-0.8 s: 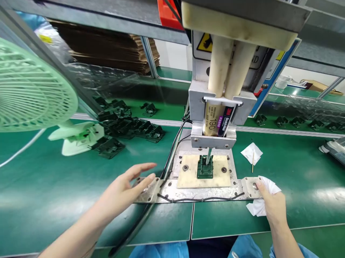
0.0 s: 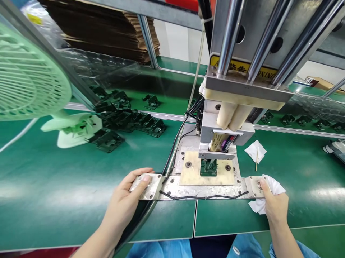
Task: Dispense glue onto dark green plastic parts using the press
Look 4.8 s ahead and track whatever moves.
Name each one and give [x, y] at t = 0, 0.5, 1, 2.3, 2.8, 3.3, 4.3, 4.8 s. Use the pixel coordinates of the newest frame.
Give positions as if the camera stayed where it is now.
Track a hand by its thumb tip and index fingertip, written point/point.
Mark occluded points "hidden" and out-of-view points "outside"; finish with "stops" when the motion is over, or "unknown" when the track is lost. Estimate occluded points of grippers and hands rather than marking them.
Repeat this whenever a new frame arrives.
white wiping cloth: [268, 193] [268, 192] [269, 192] [269, 192] [269, 192] [270, 192] [270, 191] outside
dark green plastic part: [209, 167] [209, 167] [209, 167] [209, 167] [209, 167] [209, 167] [209, 182] outside
left hand: [151, 174]/[151, 171] [151, 174]/[151, 171] [151, 174]/[151, 171] [152, 174]/[151, 171] [152, 175]/[151, 171] [152, 173]/[151, 172] [217, 171]/[205, 180] [197, 237]/outside
right hand: [260, 179]/[261, 178] [260, 179]/[261, 179] [259, 178]/[262, 179] [260, 178]/[262, 179] [259, 179]/[261, 179] [260, 179]/[261, 179] [259, 178]/[261, 179] outside

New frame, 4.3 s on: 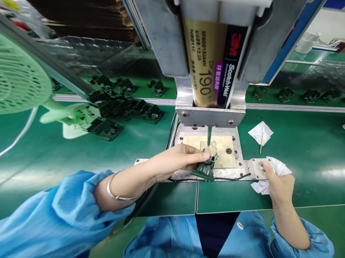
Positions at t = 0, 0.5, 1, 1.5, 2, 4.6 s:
white wiping cloth: [274, 173] [262, 251] outside [281, 214] hidden [276, 179]
dark green plastic part: [205, 166] outside outside [191, 224] [210, 237] hidden
left hand: [212, 155]/[201, 164] [185, 222]/[206, 245] outside outside/[170, 209] outside/[183, 232] [206, 170]/[205, 159]
right hand: [262, 161]/[264, 161] outside/[245, 246] unknown

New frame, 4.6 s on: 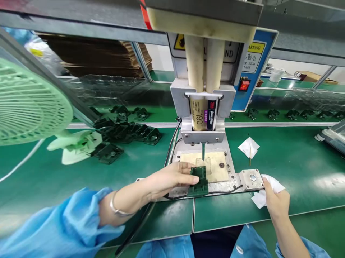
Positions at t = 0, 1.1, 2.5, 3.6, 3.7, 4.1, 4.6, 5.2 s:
white wiping cloth: [269, 190] [263, 183] [264, 182] stops
dark green plastic part: [198, 180] [203, 165] stops
left hand: [203, 181]/[201, 173] [151, 181]/[151, 176] [149, 178]/[149, 176] [150, 178]/[149, 176] [150, 178]/[149, 177] [149, 179]/[149, 176] [149, 180]/[148, 176] [149, 179]/[146, 172]
right hand: [263, 178]/[261, 178] [252, 171]/[255, 170] [254, 172]/[257, 170] stops

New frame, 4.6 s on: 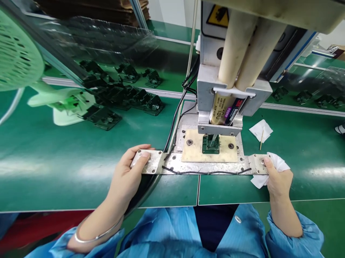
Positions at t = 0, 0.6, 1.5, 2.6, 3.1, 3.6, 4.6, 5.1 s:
dark green plastic part: [211, 144] [211, 144] [204, 158] hidden hidden hidden hidden hidden
dark green plastic part: hidden hidden hidden [156, 79] hidden hidden [210, 144] [210, 144]
left hand: [150, 151]/[149, 147] [150, 150]/[146, 143] [213, 155]/[207, 149] unknown

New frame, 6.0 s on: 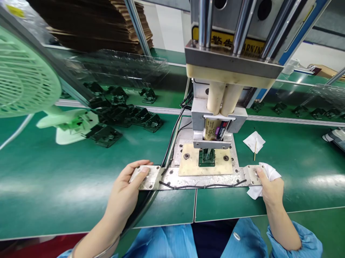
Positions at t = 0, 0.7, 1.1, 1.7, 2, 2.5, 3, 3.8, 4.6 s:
white wiping cloth: [266, 177] [266, 177] [267, 177] [267, 177] [267, 177] [267, 177] [266, 177] [265, 177] outside
dark green plastic part: [206, 158] [206, 158] [206, 158] [206, 158] [206, 158] [206, 158] [206, 158] [204, 176] outside
left hand: [149, 166]/[147, 163] [149, 166]/[148, 163] [149, 167]/[147, 164] [149, 166]/[147, 163] [149, 166]/[147, 163] [150, 165]/[148, 163] [152, 164]/[148, 157] [211, 163]/[202, 175] [216, 240]/outside
right hand: [257, 167]/[258, 166] [257, 167]/[257, 166] [257, 167]/[257, 167] [257, 167]/[257, 166] [257, 167]/[258, 166] [256, 167]/[258, 166] [256, 167]/[258, 167] [255, 166]/[256, 164] outside

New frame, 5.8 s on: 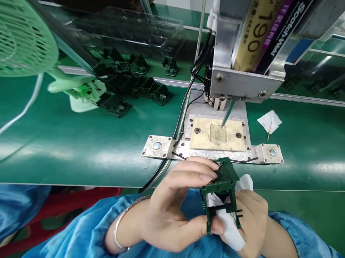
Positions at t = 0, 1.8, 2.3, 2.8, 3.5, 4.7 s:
white wiping cloth: [229, 221] hidden [274, 163] [275, 163] [275, 160] [276, 160]

